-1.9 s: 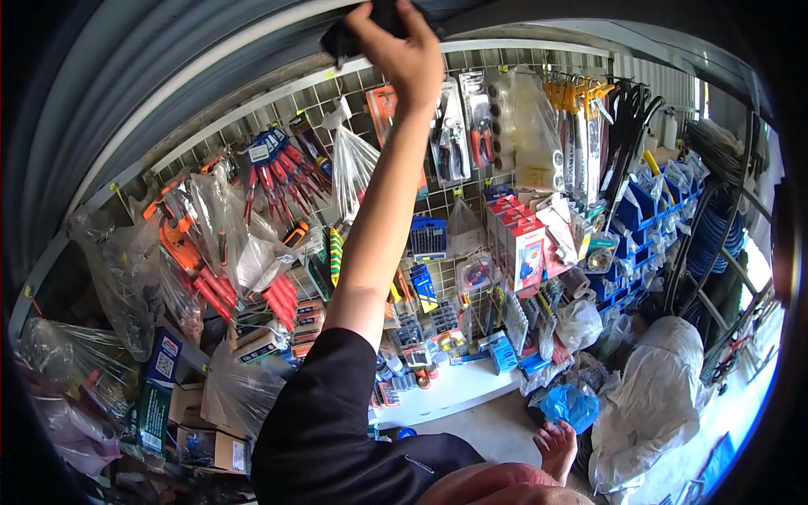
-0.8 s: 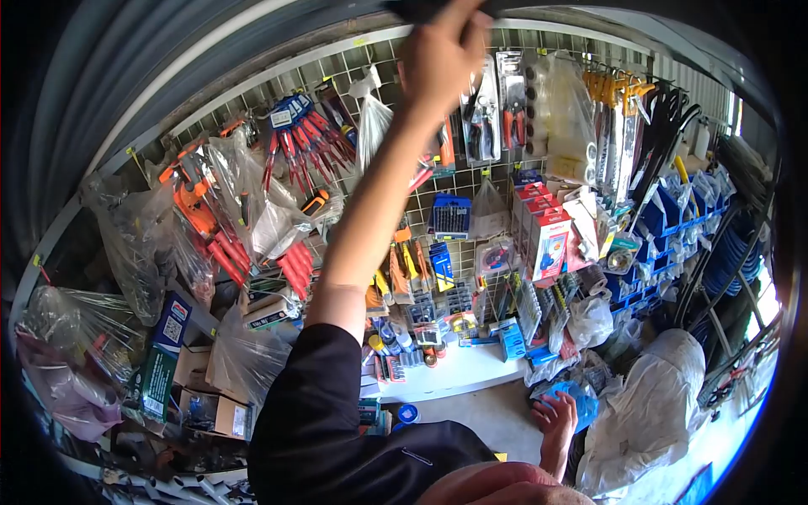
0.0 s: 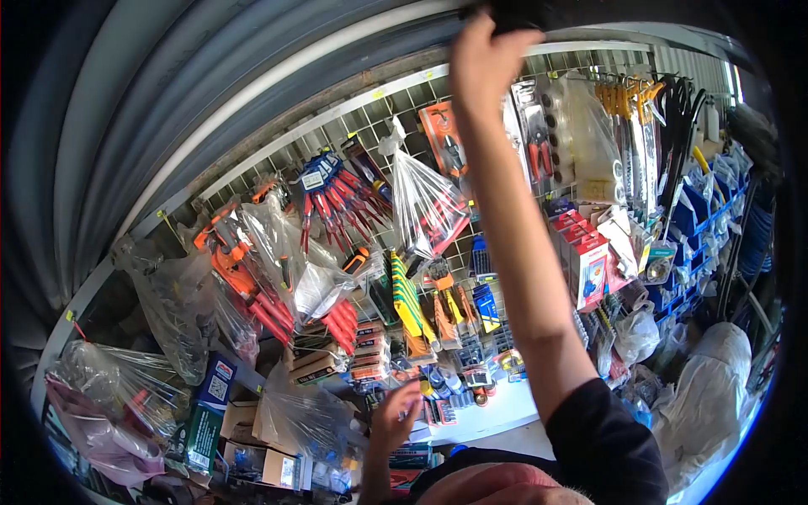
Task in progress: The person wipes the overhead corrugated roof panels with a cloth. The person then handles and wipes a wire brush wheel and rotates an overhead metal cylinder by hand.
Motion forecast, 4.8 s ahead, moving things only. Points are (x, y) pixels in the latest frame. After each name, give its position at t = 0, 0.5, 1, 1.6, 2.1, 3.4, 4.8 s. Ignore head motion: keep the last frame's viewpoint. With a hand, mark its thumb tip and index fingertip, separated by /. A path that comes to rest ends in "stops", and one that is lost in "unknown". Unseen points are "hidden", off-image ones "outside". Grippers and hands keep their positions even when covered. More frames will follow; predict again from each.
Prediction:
black cloth: (518, 15) (391, 33) (512, 38) (234, 137) (276, 70) hidden hidden
left hand: (420, 402)/(415, 386) (409, 417)/(408, 403) (438, 430)/(439, 414) (425, 425)/(424, 410) (417, 428)/(415, 413) outside outside
right hand: (482, 16)/(525, 12) (351, 53)/(374, 28) (496, 11)/outside (244, 172)/(242, 144) (248, 82)/(268, 53) unknown

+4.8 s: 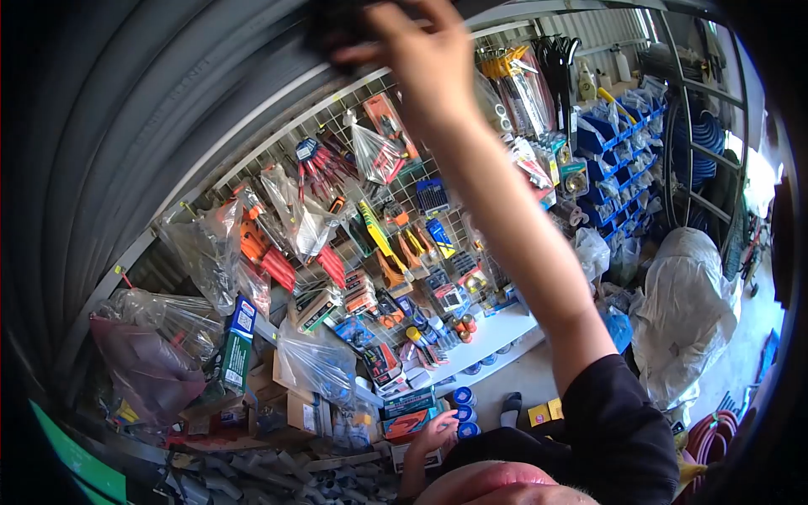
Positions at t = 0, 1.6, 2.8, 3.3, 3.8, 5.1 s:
black cloth: (346, 29) hidden (482, 275) (502, 299) (496, 306) (532, 280)
left hand: (454, 424)/(455, 411) (426, 364)/(427, 359) (449, 268)/(451, 268) (463, 292)/(462, 290) (495, 313)/(492, 308) (535, 277)/(536, 278)
right hand: (368, 9)/outside (280, 81)/(279, 66) (520, 296)/(519, 283) (546, 307)/(549, 306) (505, 304)/(501, 297) (544, 309)/(562, 309)

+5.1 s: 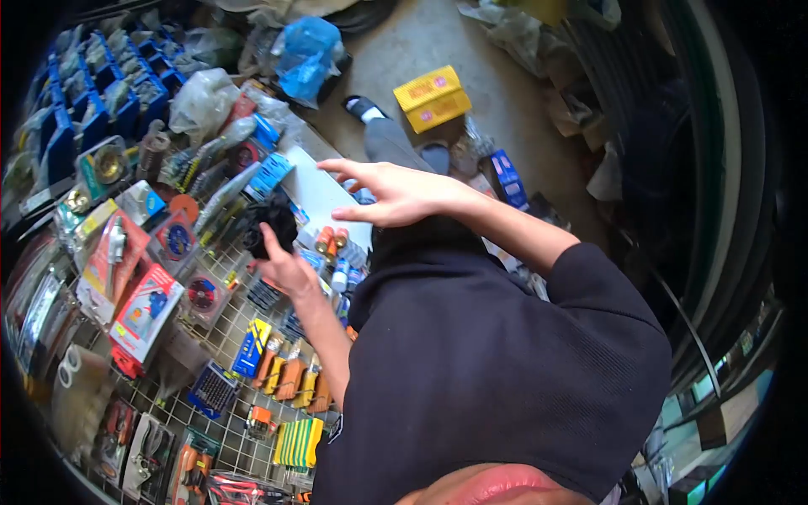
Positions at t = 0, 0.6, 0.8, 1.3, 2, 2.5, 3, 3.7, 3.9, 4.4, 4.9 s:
black cloth: (270, 226) (266, 76) (167, 146) (181, 211) (267, 161) (201, 184) (72, 124) (45, 119) (66, 152) (78, 98) (62, 133)
shrink-wrapped stack of brown abrasive wheels: (153, 154) (153, 154) (153, 154) (153, 154) (152, 123) (153, 92) (75, 82) (48, 98) (55, 110) (102, 72) (84, 89)
left hand: (265, 226)/(263, 216) (211, 133)/(171, 108) (179, 138)/(150, 121) (176, 215)/(172, 209) (261, 166)/(263, 170) (195, 188)/(195, 191) (72, 121)/(75, 115) (50, 107)/(40, 118) (64, 152)/(65, 143) (90, 86)/(68, 97) (61, 126)/(56, 128)
right hand: (337, 214)/(321, 164) (251, 38)/(251, 58) (147, 114)/(165, 116) (141, 102)/(149, 99) (170, 156)/(155, 156) (146, 99)/(163, 87) (76, 70)/(91, 80) (52, 92)/(63, 102) (49, 89)/(73, 107) (103, 76)/(111, 88) (79, 73)/(94, 95)

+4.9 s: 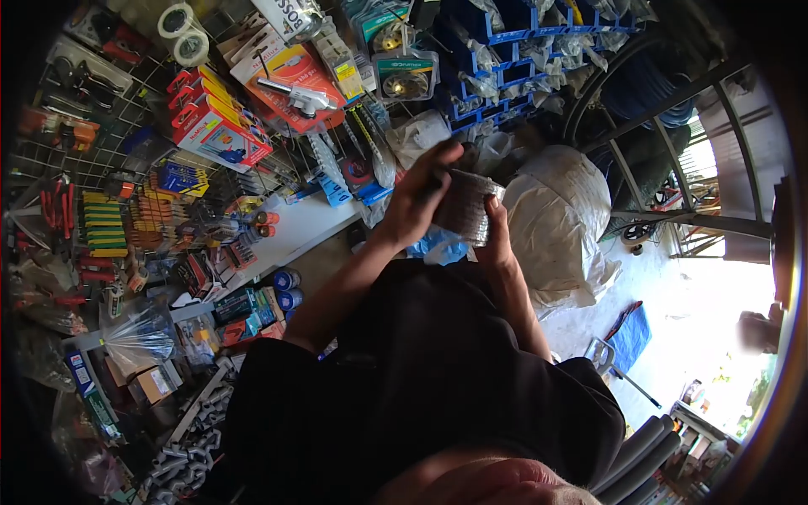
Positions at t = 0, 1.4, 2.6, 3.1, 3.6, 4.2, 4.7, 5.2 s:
black cloth: (441, 174) (446, 198) (445, 205) (467, 215) (417, 203) (408, 218) (354, 225) (324, 229)
shrink-wrapped stack of brown abrasive wheels: (466, 206) (488, 214) (458, 217) (470, 227) (458, 208) (449, 209) (412, 213) (338, 225)
left hand: (447, 183)/(459, 157) (457, 214)/(478, 189) (456, 203)/(478, 183) (448, 240)/(490, 215) (427, 197)/(437, 186) (407, 224)/(419, 206) (426, 238)/(399, 195) (348, 227)/(327, 221)
right hand: (495, 196)/(463, 179) (523, 215)/(472, 179) (444, 245)/(470, 185) (453, 223)/(469, 184) (443, 240)/(470, 188) (440, 224)/(455, 184) (420, 205)/(415, 210) (397, 228)/(407, 225)

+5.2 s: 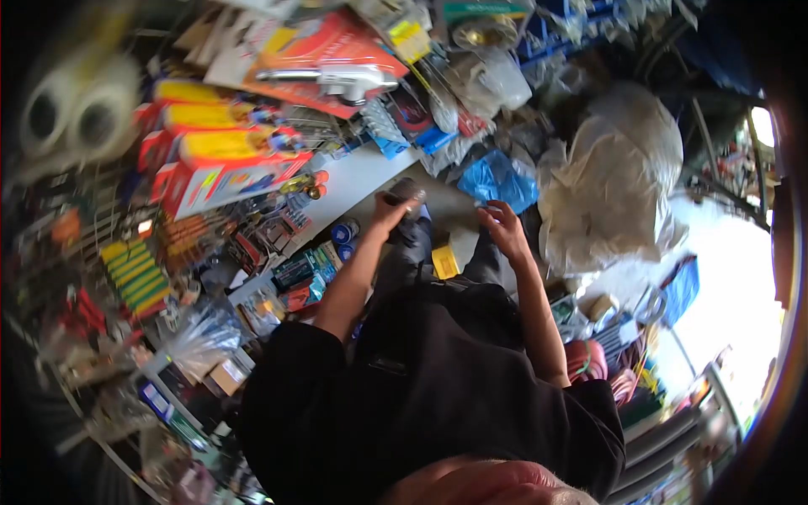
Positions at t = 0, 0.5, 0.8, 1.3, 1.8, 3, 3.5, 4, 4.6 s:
black cloth: (386, 198) (362, 193) (363, 189) (361, 231) (365, 290) (576, 196) (525, 281) (441, 252) (393, 247)
shrink-wrapped stack of brown abrasive wheels: (404, 197) (369, 172) stops
shrink-wrapped stack of brown abrasive wheels: hidden hidden hidden hidden hidden (576, 175) (572, 224) (505, 234) (459, 259)
left hand: (417, 202)/(389, 191) (380, 179)/(356, 162) (380, 173)/(351, 154) (368, 218)/(362, 221) (368, 270)/(364, 273) (576, 193)/(593, 174) (551, 264)/(563, 245) (476, 246)/(475, 214) (412, 255)/(423, 197)
right hand: (480, 213)/(489, 202) (442, 276)/(467, 284) (441, 278)/(465, 287) (483, 136)/(500, 130) (437, 44)/(456, 25) (591, 172)/(556, 155) (543, 250)/(586, 192) (552, 240)/(500, 199) (487, 290)/(501, 189)

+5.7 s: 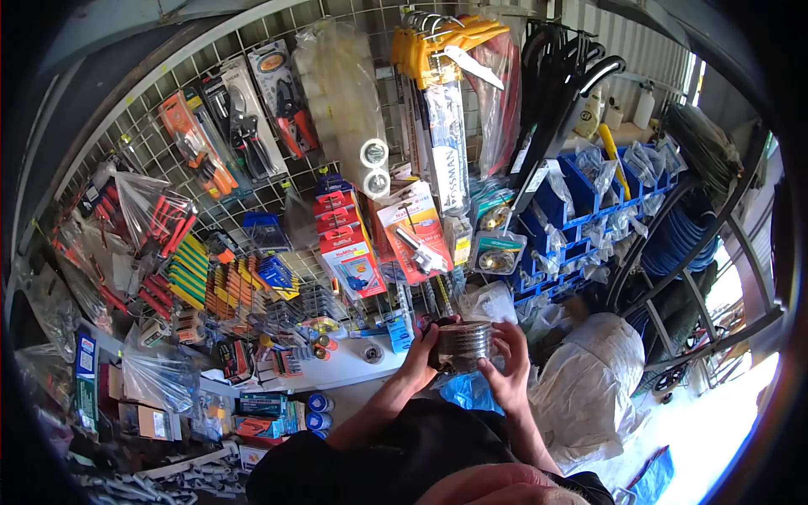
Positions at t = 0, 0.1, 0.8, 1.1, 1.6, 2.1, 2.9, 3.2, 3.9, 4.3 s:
black cloth: (438, 338) (445, 336) (463, 363) (460, 370) (466, 379) (450, 380) (333, 398) (310, 440) (327, 468) (324, 430)
shrink-wrapped stack of brown abrasive wheels: (463, 345) (477, 344) (473, 375) (480, 373) (476, 383) (477, 374) (485, 325) (493, 297) hidden hidden
left hand: (442, 326)/(457, 319) (448, 326)/(460, 318) (481, 362)/(494, 347) (478, 367)/(489, 355) (478, 375)/(490, 359) (461, 375)/(467, 364) (347, 380)/(347, 385) (311, 423)/(314, 426) (325, 448)/(328, 452) (329, 409)/(328, 415)
right hand: (471, 364)/(499, 321) (477, 356)/(487, 326) (460, 397)/(479, 350) (467, 392)/(484, 348) (463, 398)/(478, 356) (467, 392)/(486, 355) (487, 325)/(490, 328) (502, 287)/(500, 293) (488, 286)/(488, 286) (487, 279)/(494, 278)

